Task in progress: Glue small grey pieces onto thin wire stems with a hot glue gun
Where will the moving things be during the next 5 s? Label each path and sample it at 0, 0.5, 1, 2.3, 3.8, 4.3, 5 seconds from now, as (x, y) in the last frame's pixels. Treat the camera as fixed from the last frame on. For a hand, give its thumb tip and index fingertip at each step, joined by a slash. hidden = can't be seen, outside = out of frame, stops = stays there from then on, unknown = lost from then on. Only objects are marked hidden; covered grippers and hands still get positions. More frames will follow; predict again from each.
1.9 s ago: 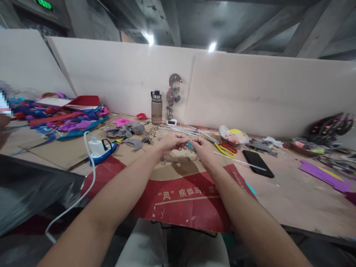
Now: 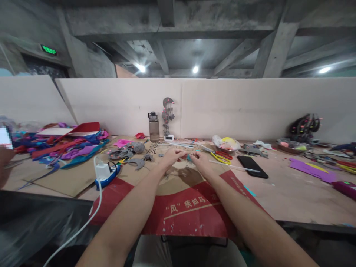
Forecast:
small teal piece on thin wire stem: (189, 158) (187, 158) (187, 156) (189, 156) (178, 149) (173, 145) (173, 144)
left hand: (187, 153)/(188, 156) (186, 155)/(187, 157) (187, 153)/(187, 156) (184, 148)/(184, 155) (177, 148)/(177, 149) (171, 143)/(171, 145) (171, 143)/(171, 144)
right hand: (190, 155)/(192, 158) (187, 157)/(188, 159) (189, 154)/(189, 157) (191, 153)/(192, 157) (188, 155)/(188, 159) (195, 151)/(194, 156) (199, 160)/(201, 161)

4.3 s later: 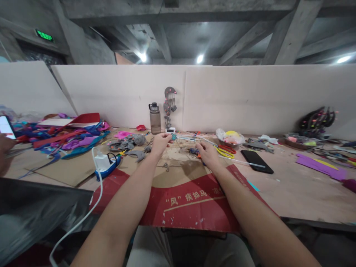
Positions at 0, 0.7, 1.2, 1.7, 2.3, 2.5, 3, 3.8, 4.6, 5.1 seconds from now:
blue hot glue gun: (195, 151) (202, 150) (203, 133) (201, 134) (194, 137) stops
right hand: (197, 144)/(196, 149) (201, 154)/(203, 155) (200, 141)/(202, 139) (197, 143)/(198, 137) (192, 147)/(193, 136) stops

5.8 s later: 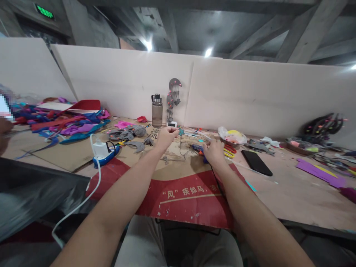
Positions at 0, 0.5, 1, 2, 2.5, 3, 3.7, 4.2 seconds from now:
small teal piece on thin wire stem: (181, 132) (187, 135) (188, 139) (190, 140) (190, 139) (190, 141) (194, 140) (193, 141)
left hand: (179, 132)/(179, 132) (185, 135)/(185, 136) (186, 138)/(186, 140) (190, 138)/(188, 139) (189, 139)/(189, 141) (190, 139)/(189, 141) (175, 131)/(165, 133) unknown
right hand: (202, 145)/(204, 145) (190, 140)/(194, 137) (193, 139)/(194, 142) (194, 138)/(194, 140) (194, 138)/(194, 137) (193, 140)/(193, 143) (197, 137)/(197, 142) (196, 139)/(196, 143)

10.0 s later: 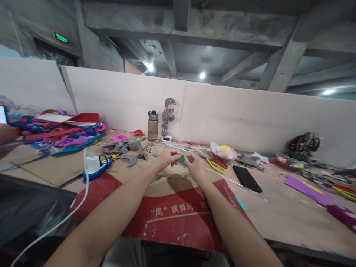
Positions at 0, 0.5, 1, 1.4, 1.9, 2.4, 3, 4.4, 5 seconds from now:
small teal piece on thin wire stem: (182, 159) (181, 159) (183, 159) (182, 160) (182, 161) (180, 158) (182, 158) (156, 133) (162, 135)
blue hot glue gun: hidden hidden hidden hidden hidden hidden hidden (185, 161) (190, 152)
left hand: (181, 157)/(182, 159) (180, 157)/(181, 159) (181, 158)/(182, 158) (181, 160)/(183, 160) (180, 162)/(181, 162) (179, 157)/(179, 158) (181, 158)/(180, 157) (154, 132)/(152, 133) (160, 135)/(159, 135)
right hand: (184, 158)/(185, 160) (185, 158)/(183, 160) (187, 157)/(187, 161) (186, 160)/(184, 161) (184, 160)/(182, 160) (184, 159)/(185, 161) (185, 157)/(187, 161) (183, 165)/(181, 172) unknown

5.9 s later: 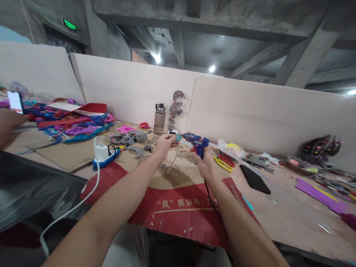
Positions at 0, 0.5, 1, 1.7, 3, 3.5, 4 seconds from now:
blue hot glue gun: (199, 142) (195, 144) (194, 144) (195, 144) (196, 143) (199, 143) (199, 159)

